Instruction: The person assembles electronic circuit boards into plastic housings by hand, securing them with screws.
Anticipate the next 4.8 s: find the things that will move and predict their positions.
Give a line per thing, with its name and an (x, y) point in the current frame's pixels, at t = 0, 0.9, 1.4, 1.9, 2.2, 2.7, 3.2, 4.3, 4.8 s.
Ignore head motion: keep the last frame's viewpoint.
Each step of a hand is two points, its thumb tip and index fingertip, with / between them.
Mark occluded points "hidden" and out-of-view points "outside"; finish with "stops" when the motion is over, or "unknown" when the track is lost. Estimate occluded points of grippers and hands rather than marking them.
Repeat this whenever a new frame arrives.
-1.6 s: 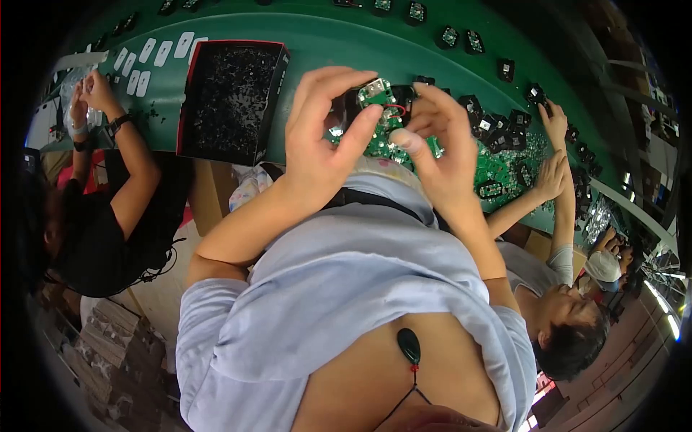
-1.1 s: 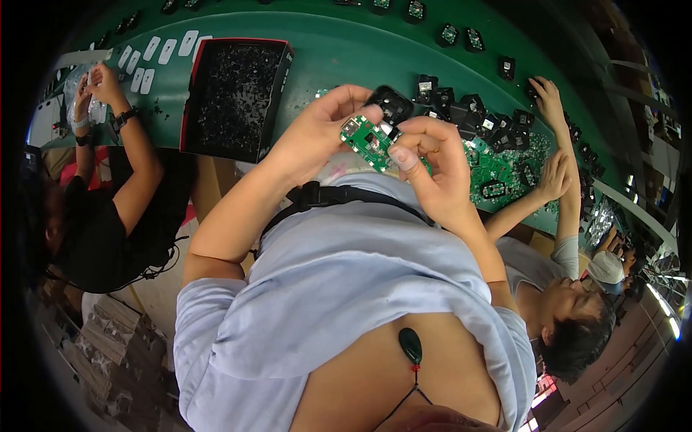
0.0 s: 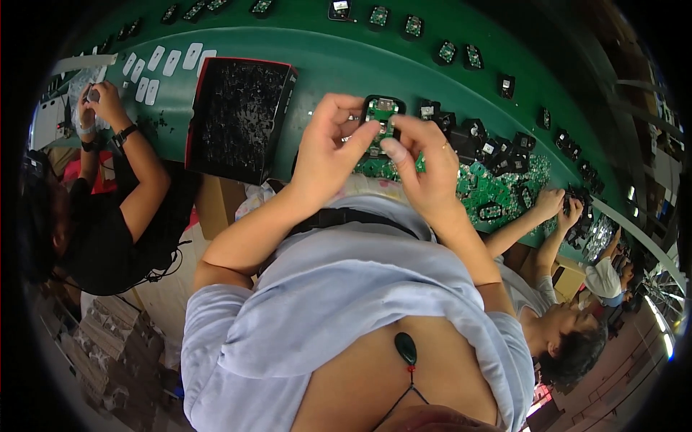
black plastic housing: (382, 122) (286, 5) (286, 5) (286, 5) (286, 5) (286, 5) (286, 5) (286, 5) hidden
green circuit board: (382, 122) outside outside outside outside outside outside outside hidden
black plastic housing: (339, 10) (337, 11) (361, 116) (345, 139) (342, 135) (354, 144) (372, 143) (376, 153) (367, 172)
green circuit board: hidden hidden hidden hidden hidden (395, 140) (394, 152) (377, 154) (380, 168)
left hand: (377, 124)/(366, 103) (338, 13)/(335, 2) (356, 117)/(354, 98) (340, 134)/(341, 127) (340, 130)/(336, 128) (351, 136)/(352, 127) (369, 134)/(367, 123) (377, 146)/(371, 125) (375, 158)/(374, 134)
right hand: (385, 147)/(397, 121) (399, 119)/(399, 112) (378, 141)/(377, 121) (386, 165)/(384, 153) (383, 173)/(374, 161) (404, 136)/(397, 131) (393, 152)/(393, 142) (397, 158)/(413, 142) (402, 163)/(408, 158)

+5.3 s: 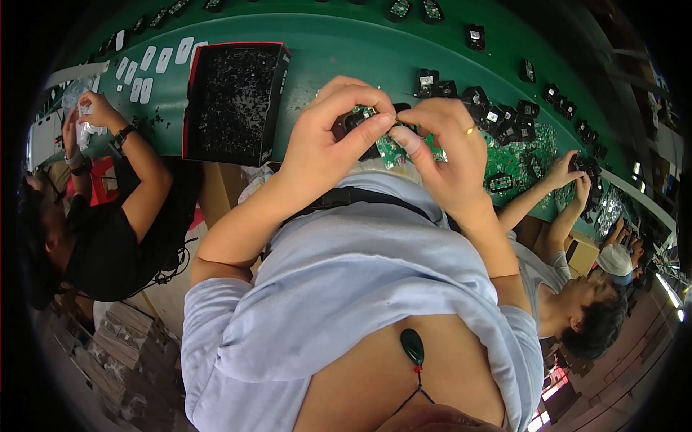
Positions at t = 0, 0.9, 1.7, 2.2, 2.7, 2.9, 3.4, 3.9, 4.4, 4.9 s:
black plastic housing: (362, 127) (365, 119) (363, 125) (362, 128) (365, 128) (363, 127) (360, 102) (379, 112) (376, 112) (390, 87)
green circuit board: (385, 138) (384, 120) (387, 124) (385, 128) (387, 126) (386, 126) (379, 109) (372, 145) (397, 111) (391, 86)
left hand: (388, 120)/(388, 110) (387, 112)/(382, 96) (391, 113)/(385, 101) (388, 114)/(382, 100) (390, 112)/(386, 100) (395, 113)/(386, 100) (378, 99)/(371, 80) (389, 120)/(387, 106) (385, 114)/(367, 105) (385, 104)/(371, 93)
right hand: (402, 128)/(410, 118) (413, 146)/(407, 126) (410, 148)/(409, 135) (412, 152)/(415, 135) (415, 148)/(415, 132) (415, 150)/(413, 134) (397, 124)/(409, 95) (392, 159)/(387, 140) (403, 123)/(413, 112) (397, 113)/(403, 100)

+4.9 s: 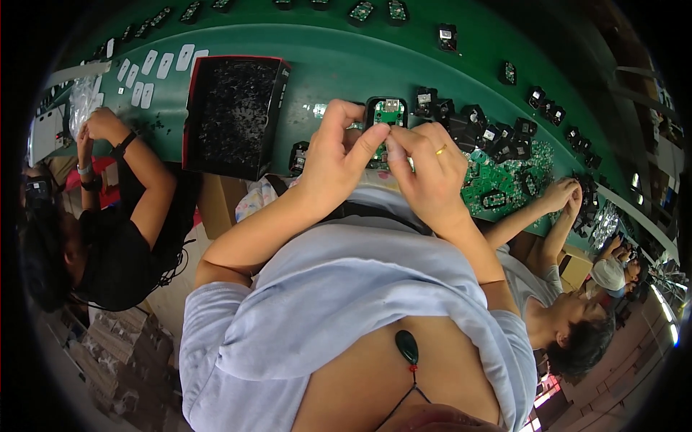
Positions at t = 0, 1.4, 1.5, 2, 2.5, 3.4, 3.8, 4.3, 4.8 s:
black plastic housing: (385, 125) (472, 53) (471, 53) (459, 46) stops
green circuit board: (386, 126) (473, 51) (473, 52) (460, 44) stops
black plastic housing: (447, 37) (447, 37) (439, 34) (375, 86) (386, 154) (379, 144) (375, 147) (380, 150) (385, 151)
green circuit board: hidden hidden hidden (406, 145) (404, 142) (417, 131) (410, 132) (404, 143) (409, 154)
left hand: (382, 131)/(368, 119) (444, 26)/(444, 11) (433, 37)/(437, 25) (365, 88)/(361, 80) (380, 146)/(386, 133) (368, 131)/(367, 118) (371, 132)/(370, 119) (397, 140)/(390, 123) (398, 142)/(413, 134)
right hand: (392, 141)/(399, 130) (475, 55)/(471, 61) (477, 55)/(480, 61) (398, 161)/(408, 137) (418, 132)/(415, 123) (437, 139)/(446, 118) (430, 139)/(438, 119) (415, 144)/(424, 127) (423, 143)/(430, 140)

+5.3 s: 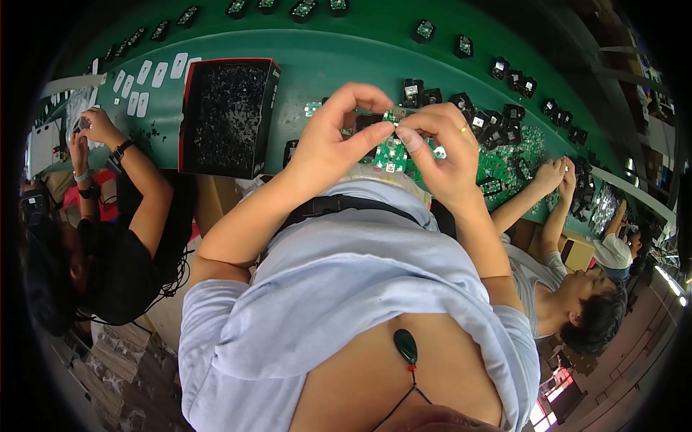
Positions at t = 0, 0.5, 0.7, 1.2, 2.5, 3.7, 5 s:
black plastic housing: (365, 132) (358, 122) (357, 123) (356, 125) (375, 127) (347, 20) (323, 9)
green circuit board: (393, 143) (385, 124) (385, 125) (386, 122) (390, 139) (345, 23) (328, 6)
black plastic housing: (500, 68) (500, 68) (500, 68) (500, 68) (500, 68) (484, 67) (350, 130)
left hand: (390, 130)/(390, 116) (381, 119)/(374, 97) (383, 119)/(377, 96) (381, 119)/(376, 98) (379, 122)/(373, 98) (343, 15)/(334, 16) (352, 123)/(362, 119)
right hand: (401, 131)/(410, 125) (401, 139)/(406, 128) (402, 145)/(404, 127) (403, 139)/(404, 125) (396, 147)/(396, 138) (470, 67)/(490, 85) (401, 129)/(393, 122)

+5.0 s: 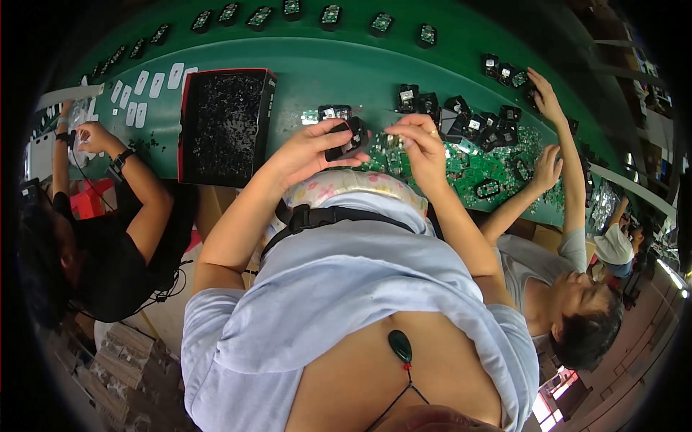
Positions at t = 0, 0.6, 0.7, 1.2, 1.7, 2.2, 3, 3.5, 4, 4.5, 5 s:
black plastic housing: (346, 139) (357, 135) (353, 134) (344, 137) (342, 147) (348, 153) (341, 157) (348, 157) (339, 132) (340, 143) (339, 134)
green circuit board: (391, 144) (399, 131) (397, 135) (361, 133) (374, 137) (372, 144) (381, 167) (382, 176) (367, 140) (367, 140) (365, 131)
left hand: (348, 131)/(359, 126) (360, 127)/(360, 117) (357, 121)/(356, 118) (355, 137)/(353, 124) (358, 140)/(352, 121) (371, 144)/(365, 131) (370, 150)/(379, 140) (374, 157)/(374, 146) (365, 131)/(363, 103) (364, 137)/(361, 109) (367, 134)/(353, 101)
right hand: (397, 136)/(390, 129) (410, 137)/(416, 126) (415, 144)/(425, 132) (381, 138)/(401, 119) (390, 138)/(405, 121) (383, 147)/(391, 127) (392, 156)/(402, 147) (386, 158)/(397, 149) (387, 150)/(399, 142) (386, 159)/(388, 146) (385, 141)/(391, 122)

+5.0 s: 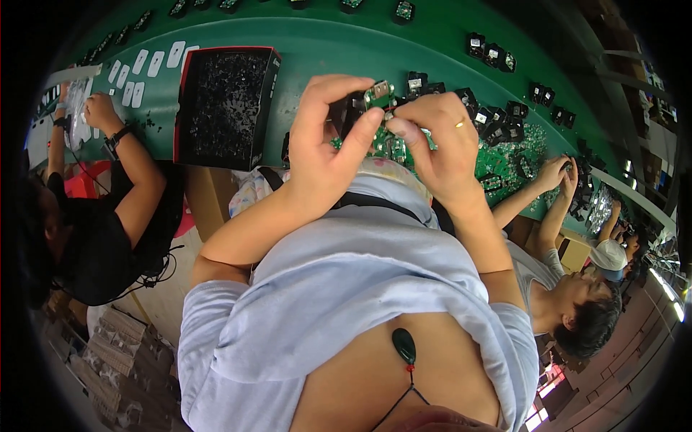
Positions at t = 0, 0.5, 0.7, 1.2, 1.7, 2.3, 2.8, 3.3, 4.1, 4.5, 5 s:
black plastic housing: (355, 112) (382, 112) (390, 117) (368, 110) (377, 103) (374, 53) (329, 1) outside stops
green circuit board: (382, 111) (394, 130) (381, 140) (392, 123) (385, 106) (374, 54) (344, 19) outside stops
black plastic housing: (476, 45) (476, 45) (476, 45) (476, 45) (476, 45) (476, 45) (456, 23) (377, 74) (355, 125) (354, 119) (363, 105)
green circuit board: hidden hidden hidden hidden hidden hidden hidden hidden hidden (402, 146) (402, 114)
left hand: (380, 117)/(368, 81) (372, 115)/(371, 87) (380, 122)/(385, 105) (377, 112)/(363, 102) (394, 122)/(359, 96) (370, 56)/(359, 55) (363, 7)/outside (366, 109)/(369, 102) (350, 121)/(351, 112) (349, 116)/(351, 108) (353, 105)/(360, 96)
right hand: (397, 126)/(405, 107) (415, 137)/(431, 110) (391, 155)/(402, 129) (406, 134)/(399, 121) (401, 121)/(396, 109) (413, 68)/(415, 62) (448, 42)/(465, 26) (374, 131)/(381, 95) (399, 146)/(402, 136) (399, 141)/(406, 129) (416, 107)/(418, 96)

